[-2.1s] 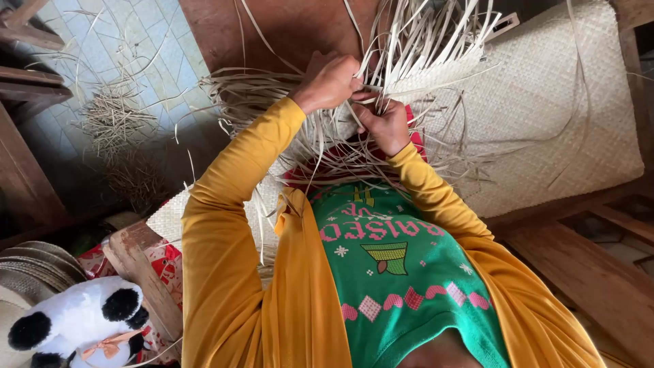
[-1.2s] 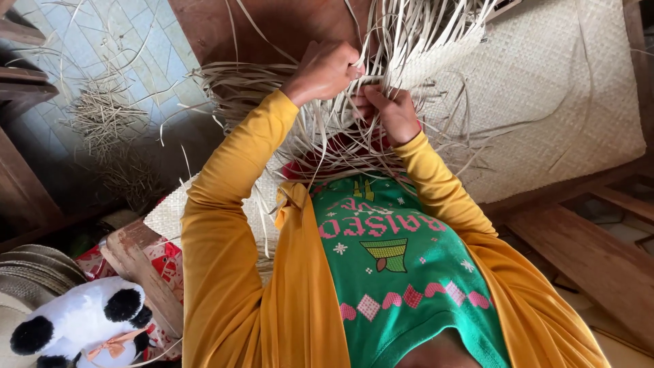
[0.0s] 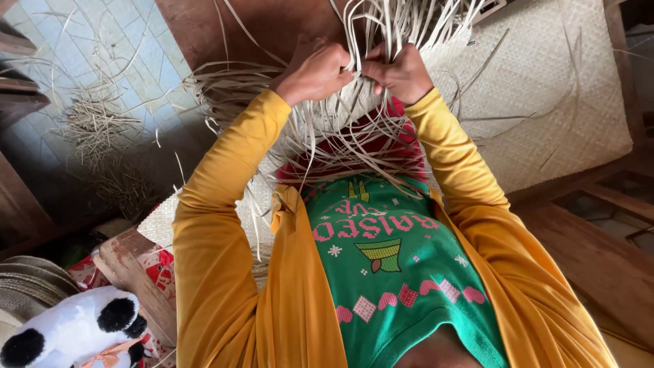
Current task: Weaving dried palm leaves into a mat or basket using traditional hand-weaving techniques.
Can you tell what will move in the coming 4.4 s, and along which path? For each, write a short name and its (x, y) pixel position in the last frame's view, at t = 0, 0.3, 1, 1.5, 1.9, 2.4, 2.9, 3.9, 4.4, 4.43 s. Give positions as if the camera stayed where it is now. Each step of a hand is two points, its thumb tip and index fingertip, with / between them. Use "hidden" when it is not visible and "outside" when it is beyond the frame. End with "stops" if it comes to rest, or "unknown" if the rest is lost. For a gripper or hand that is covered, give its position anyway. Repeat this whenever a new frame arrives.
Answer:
left hand: (352, 76)/(334, 78) (359, 66)/(339, 71) (358, 74)/(343, 70) (355, 70)/(340, 76) (359, 73)/(341, 74) (356, 78)/(334, 76) (353, 72)/(337, 73) (358, 65)/(338, 73) (368, 73)/(353, 71) (369, 73)/(352, 71)
right hand: (358, 67)/(361, 64) (357, 91)/(356, 89) (365, 80)/(378, 77) (366, 91)/(358, 88) (361, 99)/(359, 100) (385, 51)/(380, 56) (361, 74)/(364, 72) (355, 92)/(355, 93) (369, 95)/(366, 101) (368, 95)/(365, 101)

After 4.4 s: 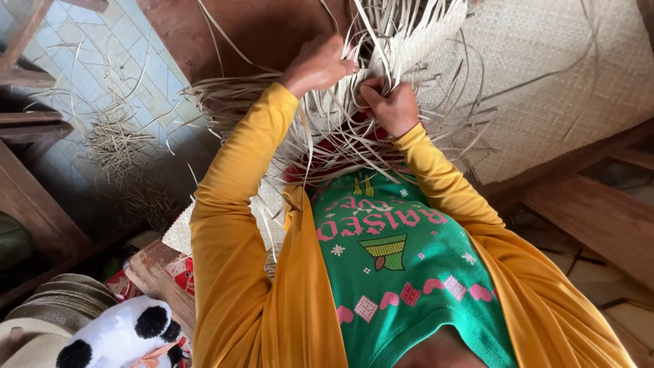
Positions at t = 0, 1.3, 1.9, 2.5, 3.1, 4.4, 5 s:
partly woven palm leaf piece with loose strips: (354, 92) (356, 88) (355, 91) (356, 93) (367, 83) (366, 86) (377, 77)
left hand: (359, 67)/(342, 67) (357, 71)/(336, 75) (367, 64)/(351, 69) (368, 70)/(352, 72) (357, 81)/(352, 77) (367, 65)/(364, 69) (359, 69)/(370, 74)
right hand: (361, 90)/(359, 96) (366, 66)/(379, 73) (357, 89)/(356, 96) (370, 83)/(366, 87) (394, 43)/(393, 44) (535, 28)/(549, 24) (430, 112)/(450, 132)

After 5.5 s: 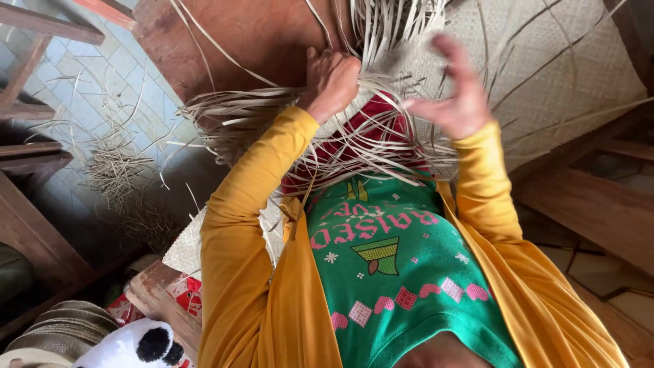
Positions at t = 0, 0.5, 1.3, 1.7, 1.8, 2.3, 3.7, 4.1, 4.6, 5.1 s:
partly woven palm leaf piece with loose strips: (362, 86) (360, 86) (368, 90) (366, 90) (364, 91) (359, 91) (351, 92) (360, 91) (375, 84) (373, 83)
left hand: (342, 83)/(356, 83) (346, 72)/(352, 57) outside unknown
right hand: (403, 108)/(436, 36) (439, 117)/(445, 110) (480, 105)/(492, 118) (454, 145)/(467, 139) (457, 142)/(476, 128) (433, 83)/(429, 70) (372, 82)/(376, 68) (367, 85)/(373, 89) stops

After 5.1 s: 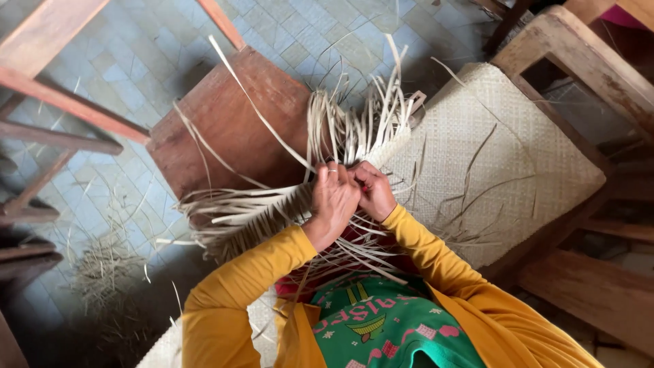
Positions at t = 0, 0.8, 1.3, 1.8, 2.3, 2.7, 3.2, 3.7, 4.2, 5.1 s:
partly woven palm leaf piece with loose strips: (345, 179) (320, 193) (313, 190) (301, 189) (300, 191) (301, 192) (301, 195) (307, 186) (299, 200) (306, 199)
left hand: (345, 188)/(342, 186) (252, 177)/(263, 149) (291, 179)/(295, 186) (280, 174)/(284, 185) (284, 183)/(285, 189) (286, 174)/(286, 186) (294, 171)/(289, 182) (288, 174)/(283, 181) (290, 172)/(284, 184) (288, 187)/(289, 199)
right hand: (344, 181)/(345, 183) (344, 179)/(342, 171) (333, 168)/(330, 165) (309, 171)/(299, 168) (296, 172)/(301, 168) (295, 173)/(303, 169) (295, 189)/(297, 186) (380, 180)/(359, 180) (309, 187)/(302, 184) (327, 154)/(327, 154)

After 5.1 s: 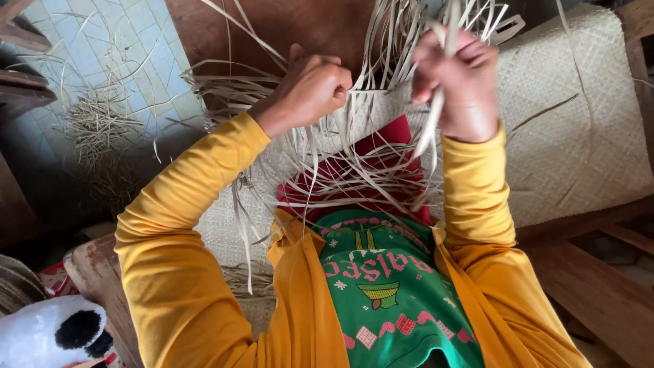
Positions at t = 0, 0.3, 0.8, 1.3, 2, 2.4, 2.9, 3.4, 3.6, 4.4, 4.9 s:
partly woven palm leaf piece with loose strips: (358, 108) (358, 105) (356, 101) (346, 115) (353, 116) (364, 115) (362, 108) (352, 116) (357, 116) (360, 118) (363, 115)
left hand: (330, 89)/(328, 104) (344, 80)/(338, 95) (344, 77)/(342, 91) (346, 80)/(332, 91) (361, 85)/(342, 97) (351, 93)/(341, 101) (353, 88)/(335, 97) (361, 88)/(344, 92) (356, 82)/(345, 95) (365, 94)/(355, 99) (365, 91)/(350, 93)
right hand: (410, 56)/(411, 56) (365, 74)/(364, 85) (371, 70)/(370, 79) (356, 110)/(356, 106) (356, 109)/(359, 105) (393, 83)/(388, 81) (375, 80)/(376, 82) (357, 115)/(359, 111) (390, 125)/(384, 106) (381, 97)/(377, 105) (377, 80)/(378, 86)

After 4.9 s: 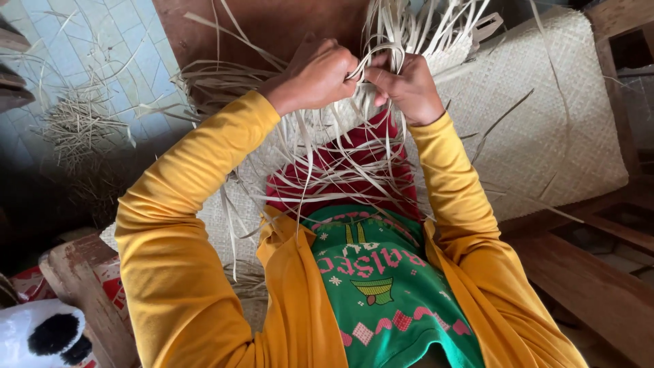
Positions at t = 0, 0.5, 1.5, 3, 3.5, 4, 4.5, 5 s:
left hand: (353, 82)/(338, 83) (356, 76)/(341, 82) (350, 81)/(347, 83) (365, 62)/(351, 69) (360, 71)/(345, 69) (347, 74)/(356, 70) (372, 75)/(358, 69) (359, 85)/(357, 73)
right hand: (365, 69)/(366, 74) (355, 102)/(354, 98) (375, 83)/(372, 95) (364, 79)/(364, 78) (376, 66)/(376, 67) (369, 96)/(366, 88) (373, 93)/(370, 98) (403, 54)/(402, 68)

